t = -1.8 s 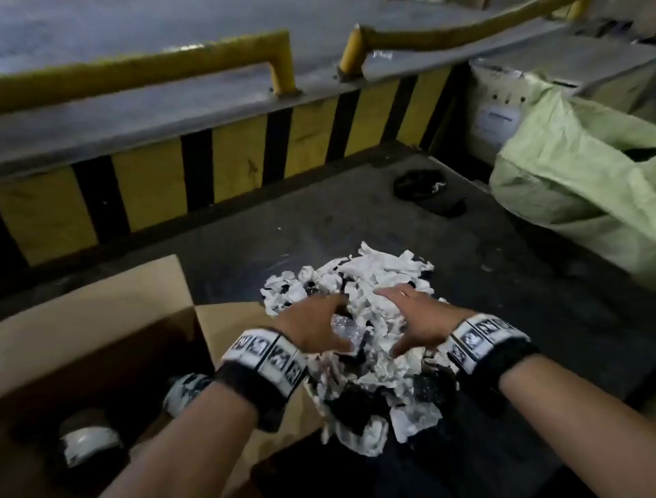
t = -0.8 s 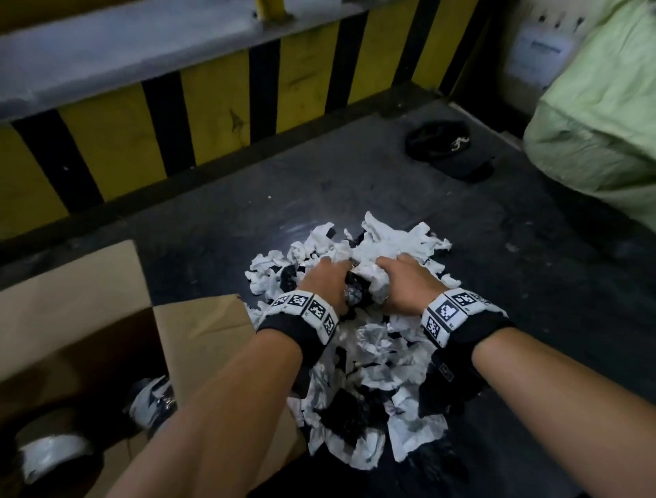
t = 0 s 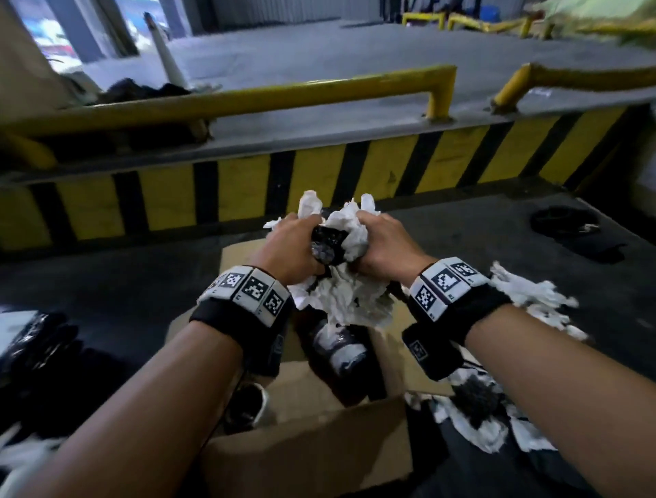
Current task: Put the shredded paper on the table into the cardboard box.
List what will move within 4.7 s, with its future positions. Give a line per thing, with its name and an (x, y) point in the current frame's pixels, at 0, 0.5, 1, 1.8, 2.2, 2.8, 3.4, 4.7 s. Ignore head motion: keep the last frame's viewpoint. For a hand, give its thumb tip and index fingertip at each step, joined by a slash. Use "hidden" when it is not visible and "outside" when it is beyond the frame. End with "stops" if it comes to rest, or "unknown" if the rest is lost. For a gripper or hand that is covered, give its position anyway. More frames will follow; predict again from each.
bunch of shredded paper and black wrap: (338, 252) (301, 335) (298, 362) (305, 372) (271, 362) (271, 362) (271, 362) hidden
bunch of shredded paper and black wrap: (487, 406) (487, 406) (487, 406) (487, 406) (487, 406) (498, 375) (541, 327) (290, 344)
left hand: (325, 272)/(322, 232) (262, 335)/(266, 311) (271, 328)/(270, 315) (279, 347)/(264, 341) (478, 347)/(466, 315) (475, 403)/(495, 375) (521, 333)/(522, 328) (261, 355)/(273, 332)
right hand: (348, 264)/(353, 241) (318, 344)/(317, 313) (306, 334)/(301, 321) (309, 327)/(299, 327) (511, 377)/(508, 326) (520, 427)/(517, 373) (547, 331)/(544, 334) (308, 345)/(314, 337)

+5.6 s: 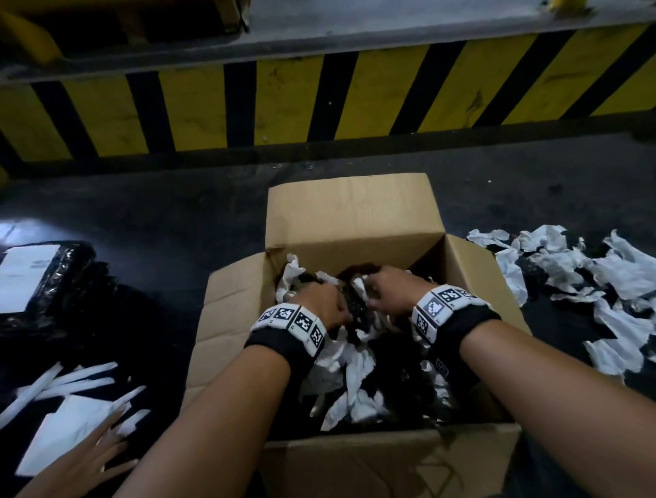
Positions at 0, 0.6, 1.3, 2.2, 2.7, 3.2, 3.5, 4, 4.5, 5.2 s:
bunch of shredded paper and black wrap: (354, 323) (368, 323) (379, 338) hidden hidden hidden hidden hidden hidden hidden
bunch of white shredded paper: (579, 267) (579, 267) (579, 267) (589, 262) (550, 273) (567, 277) (632, 227) (453, 211) (359, 314) (367, 324)
left hand: (350, 319)/(342, 320) (362, 343)/(357, 316) (356, 333)/(349, 328) (607, 279)/(562, 216) (568, 288)/(561, 244) (584, 279)/(584, 269) outside/(651, 230) (457, 239)/(460, 214) (342, 337)/(335, 286) (338, 341)/(347, 294)
right hand: (363, 302)/(367, 292) (388, 314)/(392, 296) (409, 319)/(397, 307) (646, 275)/outside (586, 279)/(600, 255) (613, 281)/(612, 274) outside (498, 256)/(500, 237) (396, 334)/(395, 290) (402, 354)/(390, 300)

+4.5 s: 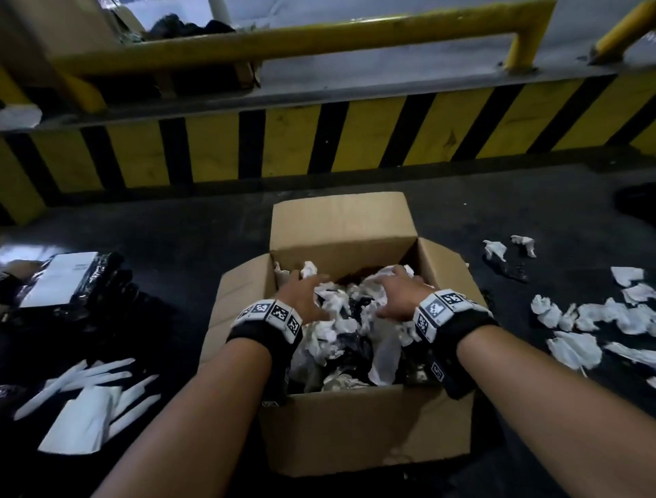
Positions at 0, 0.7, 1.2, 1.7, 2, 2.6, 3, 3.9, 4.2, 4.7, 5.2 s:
bunch of white shredded paper: (348, 308) (356, 320) (358, 324) (349, 314) (349, 314) (315, 308) stops
handful of white paper scraps: (594, 323) (594, 323) (594, 323) (594, 323) (594, 323) (594, 323) (604, 327) (605, 342) (605, 353) (594, 354) (626, 268)
left hand: (332, 318)/(326, 280) (330, 327)/(338, 290) (337, 331)/(341, 323) (308, 331)/(326, 311) (335, 344)/(326, 313) (552, 298)/(517, 250) (587, 346)/(553, 274) (637, 379)/(604, 314) (626, 424)/(615, 341) (590, 365)/(591, 351) (607, 283)/(603, 273)
right hand: (376, 314)/(376, 282) (383, 336)/(374, 295) (384, 343)/(380, 338) (378, 348)/(369, 286) (378, 326)/(371, 284) (614, 312)/(611, 265) (645, 350)/(643, 286) (631, 322)/(624, 310) outside/(638, 332) (611, 372)/(606, 350) (627, 285)/(622, 279)

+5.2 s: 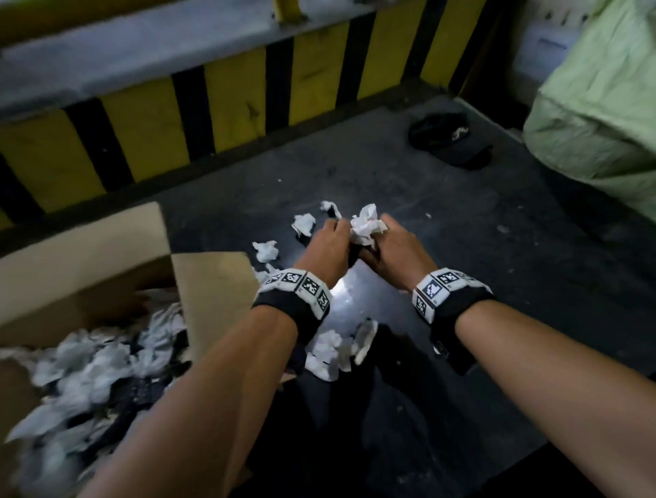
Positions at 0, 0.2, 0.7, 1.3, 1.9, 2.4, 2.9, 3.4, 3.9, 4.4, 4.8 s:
handful of white paper scraps: (365, 226) (264, 207) (88, 358) (96, 362) (143, 377) (143, 377) hidden hidden hidden hidden hidden
handful of paper and black wrap scraps: (287, 299) (287, 299) (287, 299) (287, 299) (287, 299) (287, 299) (305, 321) (304, 318) (316, 304) (309, 231) (112, 256)
left hand: (348, 249)/(346, 238) (250, 237)/(248, 222) (72, 386)/(57, 348) (64, 376)/(58, 367) (132, 317)/(109, 302) (370, 361)/(347, 333) (352, 353)/(296, 319) (335, 333)/(303, 319) (322, 356)/(322, 335) (291, 257)/(288, 240) (68, 283)/(65, 266)
right hand: (356, 247)/(360, 239) (258, 234)/(262, 221) (108, 374)/(111, 341) (126, 362)/(138, 353) (167, 311)/(150, 301) (384, 372)/(371, 305) (348, 378)/(328, 304) (283, 311)/(261, 273) (313, 297)/(313, 285) (320, 243)/(320, 232) (109, 292)/(110, 276)

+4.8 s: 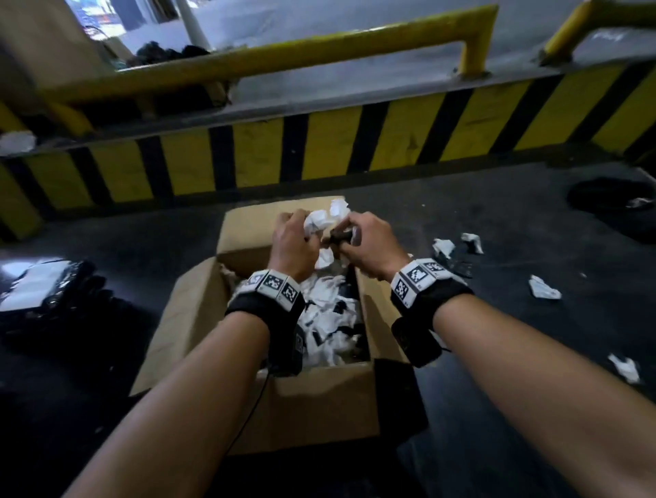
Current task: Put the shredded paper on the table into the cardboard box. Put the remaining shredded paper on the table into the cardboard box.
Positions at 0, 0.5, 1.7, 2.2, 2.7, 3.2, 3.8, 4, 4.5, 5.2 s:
handful of paper and black wrap scraps: (328, 224) (291, 307) (288, 313) (288, 313) (288, 313) hidden hidden hidden hidden hidden
left hand: (316, 231)/(314, 220) (277, 316)/(274, 303) unknown
right hand: (340, 246)/(341, 235) (318, 324)/(324, 318) unknown

